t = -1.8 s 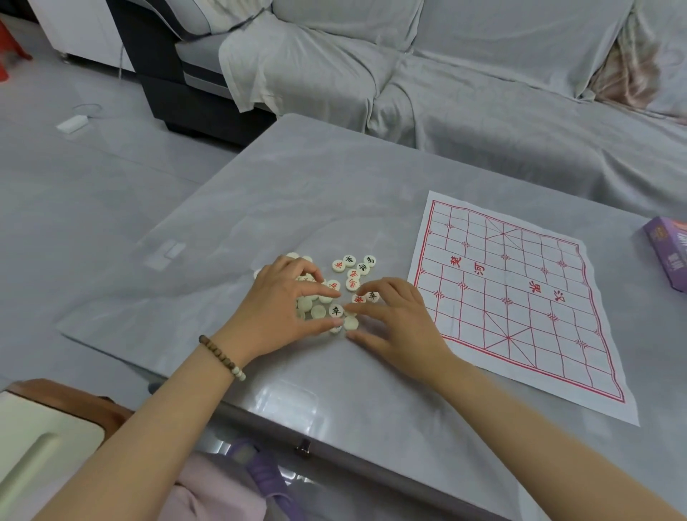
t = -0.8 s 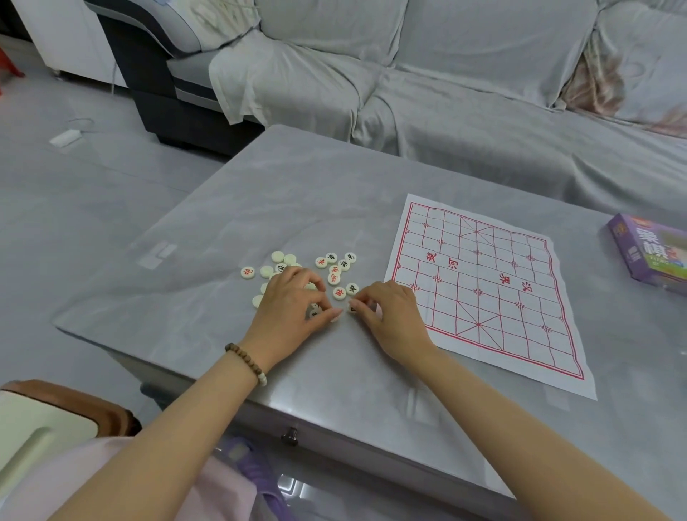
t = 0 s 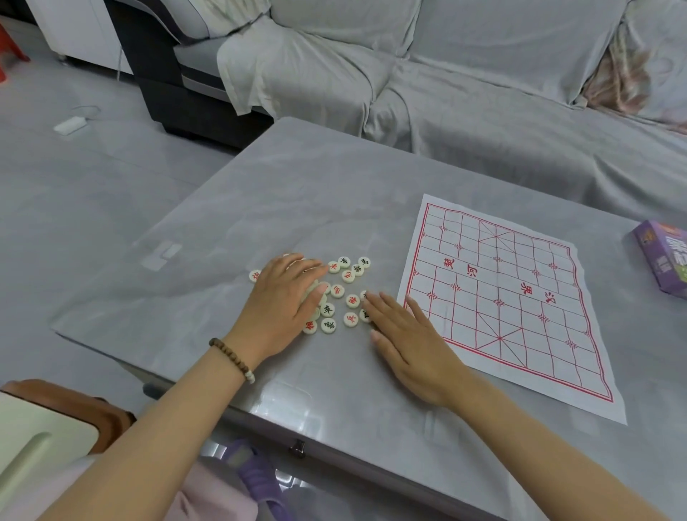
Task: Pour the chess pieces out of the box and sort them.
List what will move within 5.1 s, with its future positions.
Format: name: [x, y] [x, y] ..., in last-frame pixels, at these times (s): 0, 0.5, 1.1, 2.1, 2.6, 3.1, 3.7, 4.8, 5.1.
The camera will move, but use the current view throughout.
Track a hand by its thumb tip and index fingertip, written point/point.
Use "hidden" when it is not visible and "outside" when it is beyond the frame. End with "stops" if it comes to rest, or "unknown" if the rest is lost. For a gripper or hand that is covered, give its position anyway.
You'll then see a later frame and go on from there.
bunch of black chess pieces: [355, 265] [353, 259] [358, 241] [349, 196] stops
bunch of red chess pieces: hidden hidden hidden hidden [341, 269] [304, 221] [298, 222] stops
left hand: [323, 282]/[327, 263] [338, 272]/[347, 250] [303, 224]/[303, 201] [303, 269]/[314, 251] [298, 276]/[308, 254] [272, 246]/[276, 226] [264, 251]/[276, 238] [297, 265]/[306, 247] [283, 266]/[290, 247]
right hand: [371, 331]/[362, 294] [358, 290]/[358, 258] [345, 274]/[340, 245] [329, 320]/[327, 273] [327, 306]/[323, 266] [290, 244]/[294, 218] [311, 280]/[297, 258] [334, 226]/[336, 206] [321, 337]/[309, 293]

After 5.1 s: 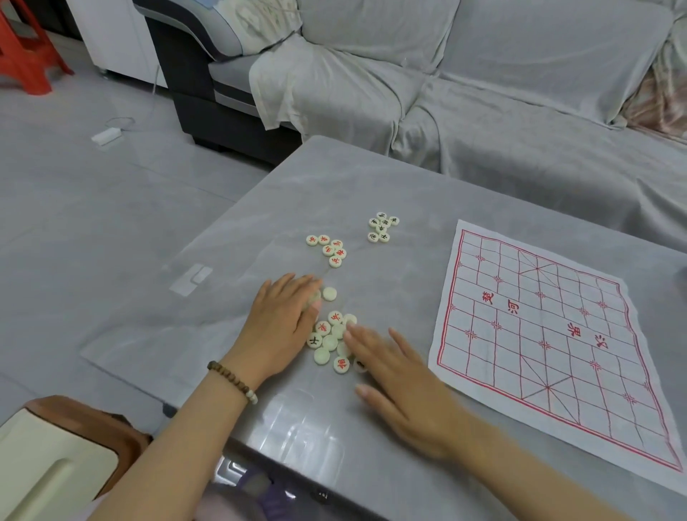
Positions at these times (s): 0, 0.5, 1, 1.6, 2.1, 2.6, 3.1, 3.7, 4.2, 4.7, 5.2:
left hand: [316, 299]/[321, 276] [300, 300]/[299, 271] [294, 285]/[299, 265] [287, 294]/[292, 272] [273, 291]/[280, 270] [304, 298]/[301, 270] [305, 294]/[310, 275] [324, 281]/[316, 287] [305, 298]/[302, 290] [319, 287]/[314, 286] [320, 255]/[310, 265]
right hand: [357, 382]/[344, 329] [366, 308]/[373, 274] [346, 253]/[356, 222] [308, 397]/[304, 350] [290, 428]/[289, 384] [373, 275]/[381, 252] [327, 289]/[316, 273] [333, 274]/[339, 281] [333, 284]/[316, 273] [363, 292]/[344, 270] [371, 247]/[368, 225]

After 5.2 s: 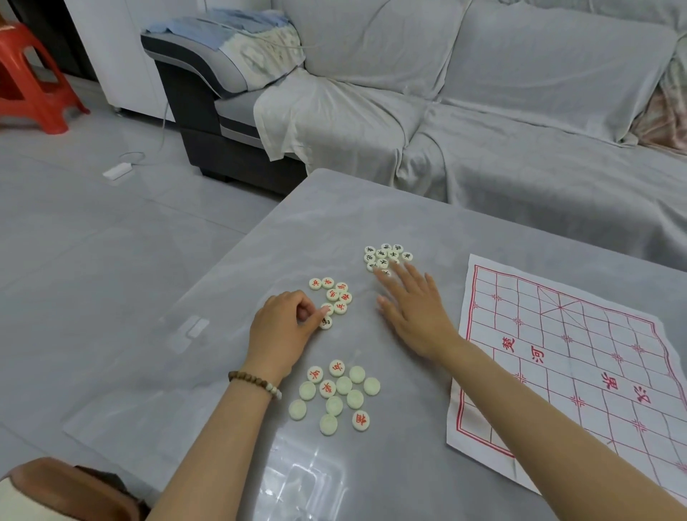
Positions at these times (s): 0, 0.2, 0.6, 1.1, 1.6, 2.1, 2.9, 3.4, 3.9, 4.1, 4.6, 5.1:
left hand: [324, 303]/[313, 314] [301, 295]/[294, 312] [302, 375]/[306, 358] [331, 350]/[317, 327] [308, 337]/[304, 333] [316, 402]/[323, 376] [318, 342]/[309, 347] [319, 340]/[316, 339] [304, 396]/[291, 370] [315, 379]/[300, 364] [341, 329]/[326, 317] [327, 354]/[321, 343]
right hand: [378, 294]/[374, 267] [331, 345]/[316, 316] [389, 311]/[383, 288] [355, 387]/[325, 361] [323, 349]/[317, 312] [362, 390]/[349, 361] [345, 337]/[352, 338] [352, 316]/[366, 319] [379, 348]/[361, 338] [355, 368]/[339, 339] [388, 299]/[383, 274] [337, 349]/[322, 317]

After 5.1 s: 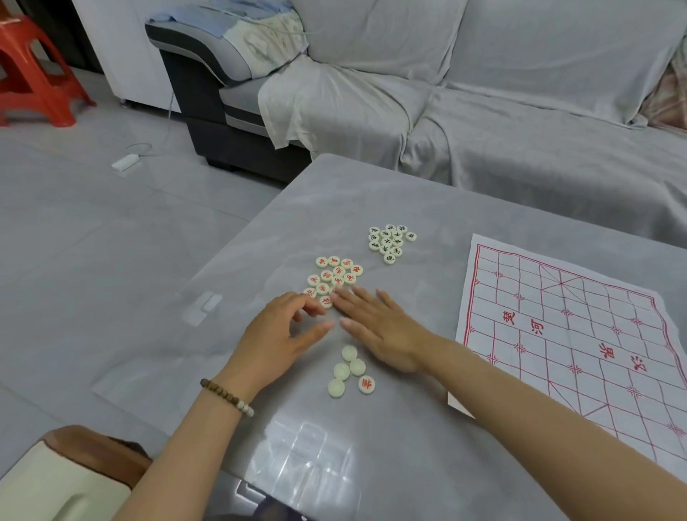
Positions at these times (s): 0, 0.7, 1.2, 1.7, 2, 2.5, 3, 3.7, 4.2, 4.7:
bunch of red chess pieces: [334, 278] [334, 278] [334, 278] [334, 278] [334, 278] [334, 278] [334, 278] [334, 278] [320, 280] [345, 324]
round red chess piece: [366, 385] [366, 385] [366, 385] [366, 385] [366, 385] [366, 385] [360, 385] [330, 312] hidden hidden
left hand: [334, 323]/[328, 314] [344, 362]/[339, 351] [330, 323]/[325, 329] [309, 293]/[307, 300] [303, 293]/[306, 298] [320, 295]/[325, 290] [373, 399]/[365, 375] [335, 314]/[321, 288] [266, 276]/[263, 257] [301, 277]/[306, 263]
right hand: [343, 320]/[329, 291] [350, 355]/[345, 337] [349, 327]/[358, 322] [341, 343]/[330, 311] [338, 352]/[328, 320] [377, 273]/[385, 246] [376, 364]/[367, 351] [331, 335]/[345, 286] [295, 286]/[304, 253] [312, 334]/[310, 300]

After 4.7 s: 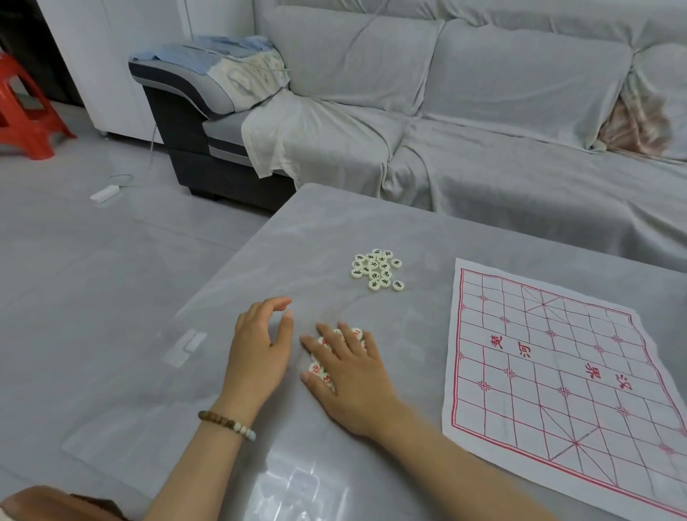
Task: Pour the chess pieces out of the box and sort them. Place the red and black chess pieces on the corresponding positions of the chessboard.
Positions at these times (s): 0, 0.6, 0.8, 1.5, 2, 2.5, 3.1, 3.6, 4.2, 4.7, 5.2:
white paper chessboard with red grid: [558, 363] [560, 396] [562, 431] [553, 423] stops
bunch of red chess pieces: [334, 358] [351, 352] [352, 356] [340, 361] stops
pair of red chess pieces: hidden hidden hidden [331, 390] [328, 397] [499, 451] hidden hidden hidden hidden hidden
pair of red chess pieces: hidden hidden hidden [364, 386] [370, 392] [563, 449] hidden hidden hidden hidden hidden
pair of red chess pieces: hidden hidden hidden hidden hidden hidden hidden [315, 372] [308, 379] [512, 502] [518, 499]
pair of red chess pieces: hidden hidden hidden hidden hidden hidden hidden [364, 354] [374, 366] [562, 500] [572, 517]
left hand: [287, 311]/[293, 296] [390, 369]/[354, 319] [385, 368]/[359, 320] [347, 400]/[341, 381] [342, 404]/[342, 383] [524, 463]/[516, 430] [428, 403]/[409, 352] [326, 382]/[318, 334] [323, 381]/[321, 353] [535, 518]/[535, 488] [542, 516]/[535, 477]
right hand: [300, 370]/[298, 333] [487, 402]/[481, 346] [486, 445]/[480, 376] [347, 401]/[354, 370] [359, 398]/[356, 379] [550, 451]/[543, 428] [474, 420]/[465, 387] [366, 358]/[350, 329] [364, 367]/[361, 348] [570, 504]/[568, 490] outside/[552, 502]

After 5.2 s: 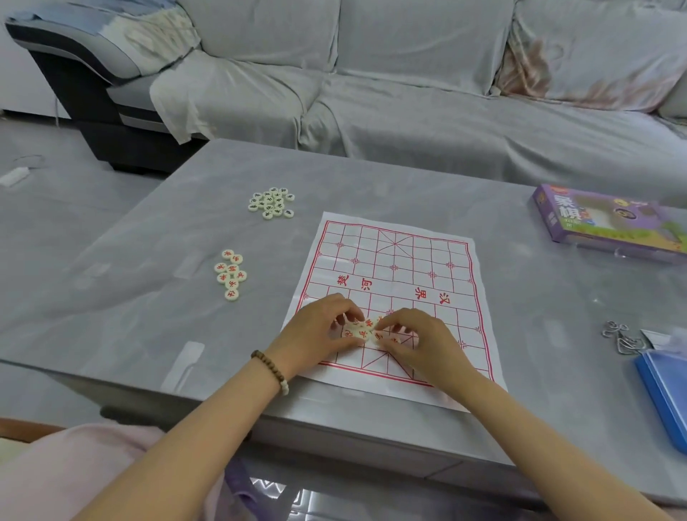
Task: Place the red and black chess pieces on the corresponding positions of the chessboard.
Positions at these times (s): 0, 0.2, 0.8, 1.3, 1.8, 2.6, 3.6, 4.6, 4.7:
pair of red chess pieces: hidden hidden hidden [199, 287] [189, 278] [365, 304] hidden hidden hidden
pair of red chess pieces: hidden hidden hidden [242, 285] [251, 283] [393, 308] hidden hidden hidden
pair of red chess pieces: hidden hidden hidden hidden hidden hidden [220, 262] [208, 256] [206, 258]
left hand: [365, 338]/[364, 317] [309, 309]/[306, 292] [221, 272]/[226, 256] [215, 291]/[215, 267] [203, 278]/[200, 259] [373, 306]/[382, 286] [226, 270]/[224, 240] [219, 254]/[216, 239] [216, 255]/[213, 240]
right hand: [378, 341]/[374, 330] [350, 306]/[347, 294] [229, 292]/[235, 267] [232, 289]/[235, 279] [242, 286]/[241, 275] [387, 306]/[385, 296] [235, 271]/[232, 253] [219, 277]/[221, 271] [221, 279]/[224, 272]

